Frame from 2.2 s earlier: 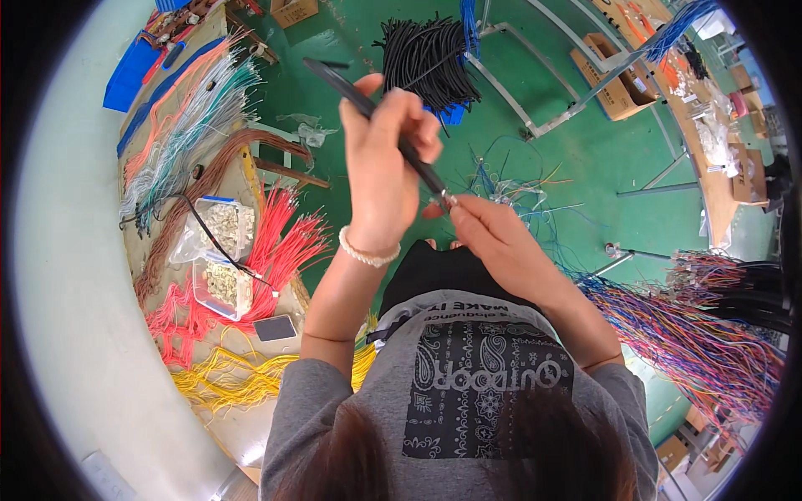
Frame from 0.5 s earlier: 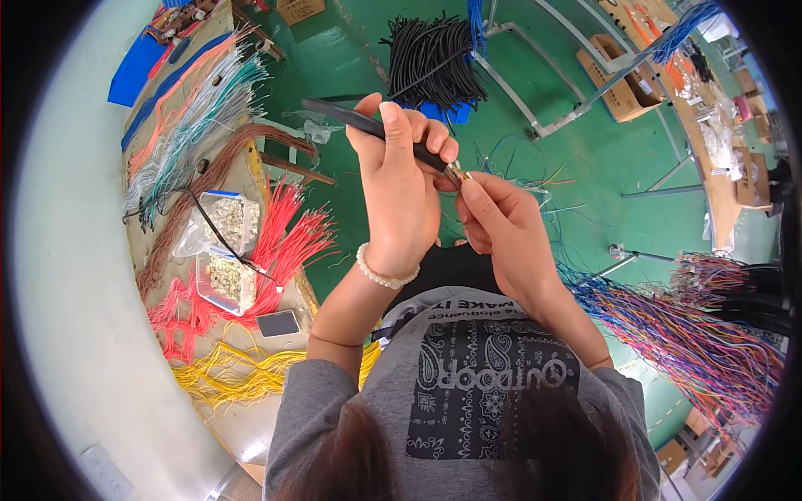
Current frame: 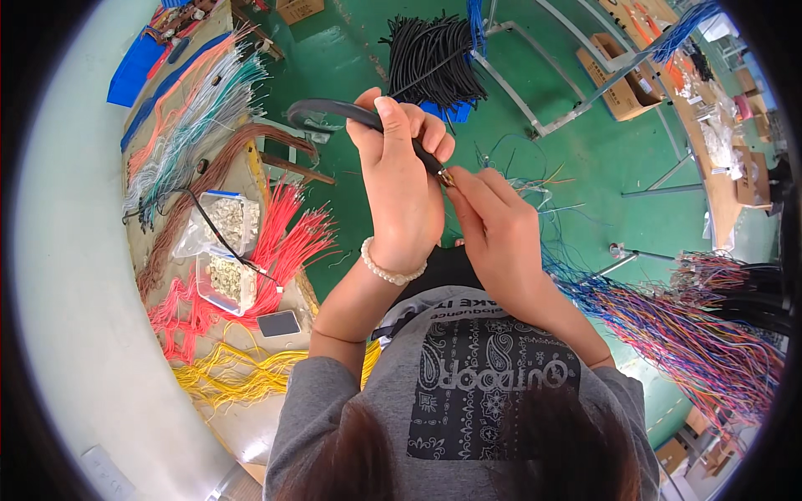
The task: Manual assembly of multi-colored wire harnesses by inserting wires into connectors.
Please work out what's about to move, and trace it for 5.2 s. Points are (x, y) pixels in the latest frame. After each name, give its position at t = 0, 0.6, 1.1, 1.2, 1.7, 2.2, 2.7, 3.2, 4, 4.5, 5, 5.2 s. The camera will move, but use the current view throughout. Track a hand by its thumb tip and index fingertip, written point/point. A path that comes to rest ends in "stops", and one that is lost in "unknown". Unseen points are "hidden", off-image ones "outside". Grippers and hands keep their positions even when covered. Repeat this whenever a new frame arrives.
black tubing sleeve: (316, 106) (334, 98) (314, 64) (299, 48) (327, 97) (330, 80) (306, 93) (339, 103) (349, 146) (351, 121) (357, 101) (341, 102)
multi-colored wire bundle: (447, 180) (442, 178) (448, 171) (446, 167) (454, 171) (467, 169) (457, 182) (466, 186) (459, 186) (474, 194) (469, 139) (464, 158)
left hand: (386, 99)/(392, 95) (385, 99)/(393, 105) (397, 98)/(404, 89) (401, 100)/(406, 81) (403, 120)/(431, 103) (408, 124)/(447, 116) (415, 130)/(441, 135) (405, 130)/(432, 133) (394, 135)/(401, 149) (417, 131)/(427, 146) (434, 98)/(444, 108) (406, 94)/(416, 109)
right hand: (456, 197)/(452, 173) (462, 207)/(452, 174) (461, 192)/(466, 186) (463, 184)/(469, 184) (469, 187)/(469, 177) (474, 178)/(468, 167) (470, 186)/(458, 163) (464, 184)/(476, 183) (470, 199)/(473, 178) (477, 197)/(470, 203) (479, 150)/(475, 159) (481, 168)/(478, 180)

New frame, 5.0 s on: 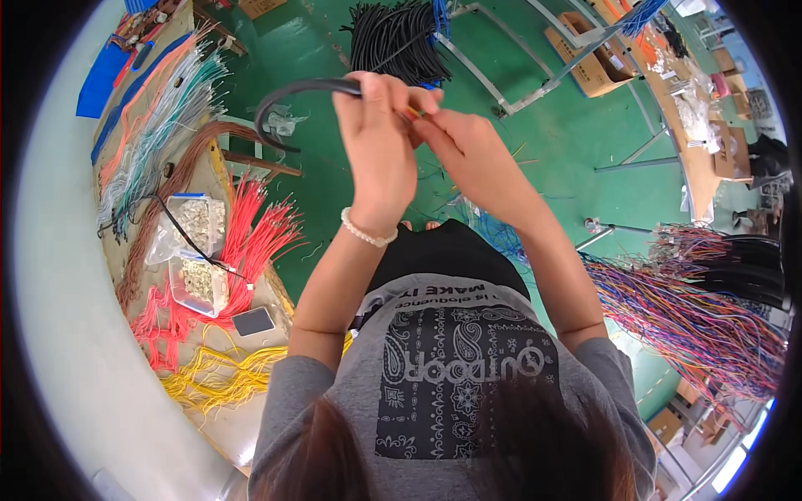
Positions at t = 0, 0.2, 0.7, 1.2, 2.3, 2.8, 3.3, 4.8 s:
black tubing sleeve: (293, 88) (277, 91) (321, 90) (325, 88) (363, 112) (339, 127) (335, 143) (354, 183)
multi-colored wire bundle: (415, 115) (412, 136) (429, 128) hidden hidden (422, 167) (446, 169) (291, 139)
left hand: (372, 76)/(383, 85) (343, 75)/(354, 89) (375, 81)/(386, 91) (397, 80)/(405, 87) (402, 120)/(410, 131) (383, 123)/(396, 137) (396, 133)/(405, 138) (403, 215)/(413, 225)
right hand: (425, 126)/(423, 136) (429, 144)/(428, 157) (441, 135)/(445, 147) (444, 124)/(443, 130) (428, 170)/(435, 171) (432, 179)/(436, 179) (452, 183)/(450, 184) (244, 128)/(259, 142)

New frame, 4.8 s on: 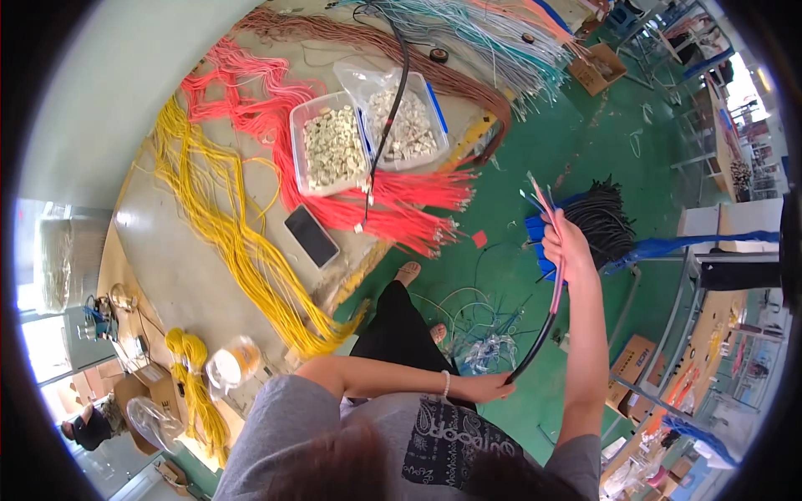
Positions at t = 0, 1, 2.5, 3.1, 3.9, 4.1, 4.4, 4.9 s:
black tubing sleeve: (536, 347) (481, 229) hidden hidden (418, 399) (416, 410) (418, 403) (422, 392)
multi-colored wire bundle: (558, 269) (542, 260) (475, 255) (479, 347) (452, 425) (447, 429) (448, 419) (449, 414)
left hand: (516, 385)/(505, 389) (418, 132)/(416, 128) (461, 230)/(470, 240) (471, 318)/(474, 323) (422, 391)/(417, 391) (425, 401)/(419, 398) (427, 401)/(423, 398) (419, 381)/(428, 378)
right hand: (561, 211)/(542, 222) (564, 250)/(549, 269) (465, 247)/(465, 249) (470, 346)/(467, 349) (459, 413)/(449, 399) (431, 419)/(437, 406) (424, 410)/(435, 403) (432, 400)/(436, 396)

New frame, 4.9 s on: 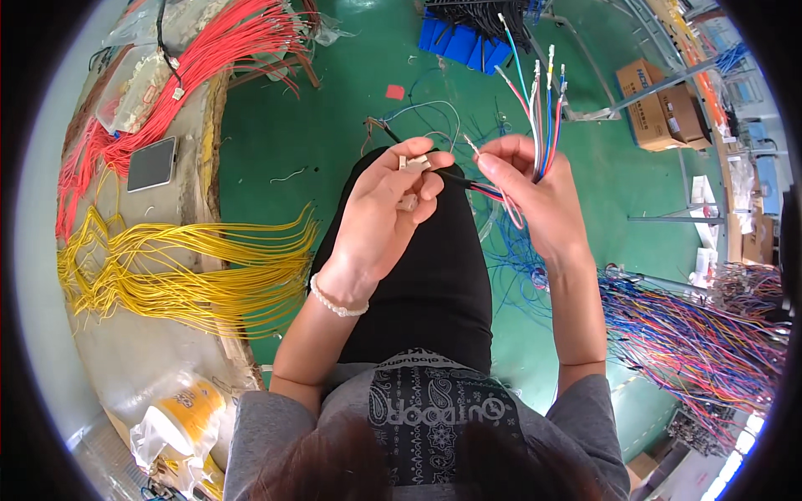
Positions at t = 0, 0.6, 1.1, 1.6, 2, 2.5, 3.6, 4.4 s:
black tubing sleeve: (449, 178) (406, 147) (408, 144) (414, 148) (411, 145) (413, 149) (605, 169) (423, 346)
multi-colored wire bundle: (539, 163) (501, 176) (497, 181) (496, 180) (488, 183) (488, 179) (711, 185) (349, 234)
small white connector: (415, 164) (393, 178) (409, 172) (413, 179) (412, 178) (419, 183) (611, 99) (270, 289)
small white connector: (407, 202) (390, 227) (383, 224) (371, 203) (369, 205) (377, 206) hidden hidden
left hand: (420, 162)/(430, 144) (394, 163)/(409, 173) (392, 157)/(424, 157) (401, 166)/(426, 170) (401, 163)/(427, 169) (411, 169)/(431, 175) (511, 88)/(517, 88) (345, 231)/(376, 223)
right hand: (482, 165)/(483, 165) (449, 185)/(448, 189) (449, 198)/(450, 208) (448, 200)/(450, 211) (444, 199)/(448, 210) (440, 194)/(446, 207) (747, 107)/(718, 108) (351, 234)/(348, 191)

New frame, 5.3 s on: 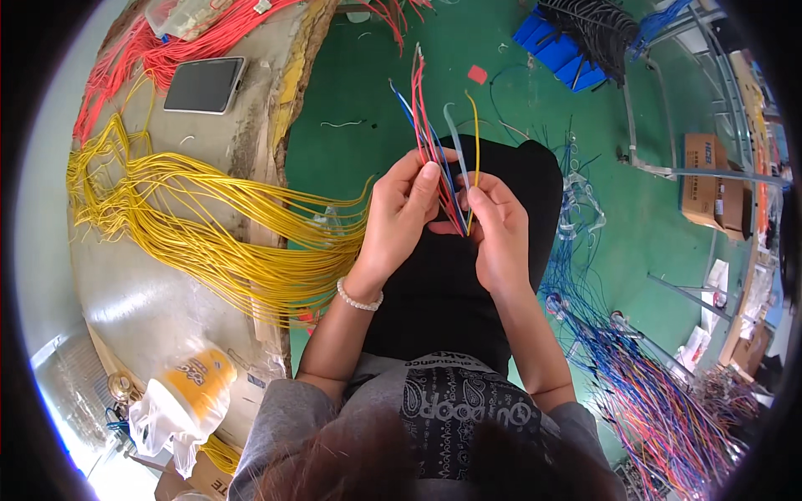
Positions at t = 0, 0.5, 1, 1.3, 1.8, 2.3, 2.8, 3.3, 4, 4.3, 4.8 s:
black tubing sleeve: hidden hidden (498, 294) (491, 300) (481, 312) (474, 330) (470, 328) (466, 333) (469, 334) (467, 339) (453, 336)
multi-colored wire bundle: (447, 194) (441, 187) (438, 196) (426, 193) (411, 198) (418, 205) (415, 212) (412, 218) (411, 217) (408, 216) (401, 225)
left hand: (433, 163)/(453, 159) (428, 162)/(441, 169) (434, 178)/(446, 184) (400, 156)/(408, 170) (376, 139)/(390, 135) (395, 155)/(388, 155) (397, 156)/(381, 159) (388, 153)/(384, 155) (381, 162)/(379, 167) (385, 162)/(378, 173) (392, 158)/(370, 183)
right hand: (473, 186)/(463, 184) (458, 174)/(453, 172) (434, 135)/(434, 129) (417, 159)/(427, 137) (413, 171)/(432, 140) (418, 126)/(397, 123) (415, 121)/(412, 121) (408, 138)/(410, 131) (398, 142)/(405, 129) (403, 109)/(404, 94) (367, 135)/(371, 114)

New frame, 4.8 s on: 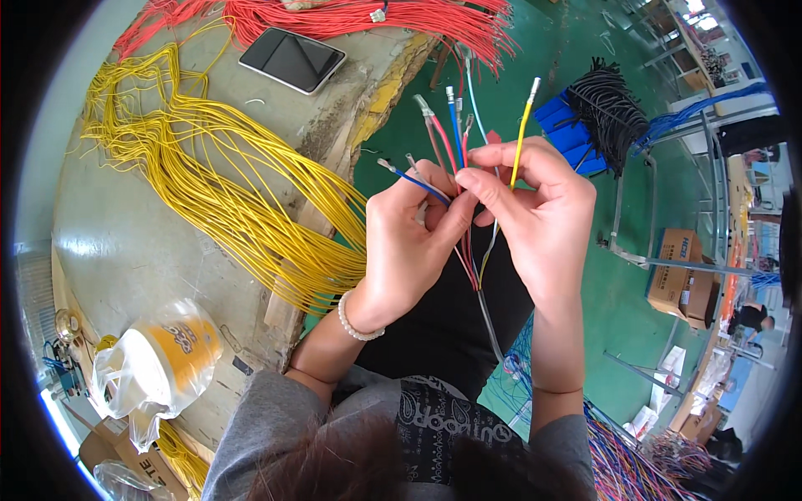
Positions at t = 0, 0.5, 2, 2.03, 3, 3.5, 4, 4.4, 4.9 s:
black tubing sleeve: (493, 338) (491, 338) (525, 350) (526, 351) (533, 340) (536, 341) (536, 348) (531, 345) hidden
multi-colored wire bundle: (470, 244) (469, 247) (510, 276) (509, 277) (514, 272) (518, 275) (543, 271) (510, 279) (494, 258)
small white connector: hidden hidden hidden hidden (463, 182) (474, 204) (476, 206) (479, 208) (474, 202)
left hand: (471, 192)/(448, 206) (469, 193)/(449, 201) (500, 191)/(506, 181) (501, 192)/(506, 183) (456, 156)/(482, 172) (462, 173)/(459, 187) (488, 197)/(463, 201) (480, 181)/(462, 195) (462, 166)/(465, 195)
right hand: (476, 169)/(479, 155) (467, 180)/(476, 168) (500, 200)/(500, 199) (502, 199)/(501, 196) (527, 224)/(518, 225) (507, 232)/(511, 236) (499, 242)/(505, 243) (488, 231)/(492, 225) (500, 246)/(517, 236)

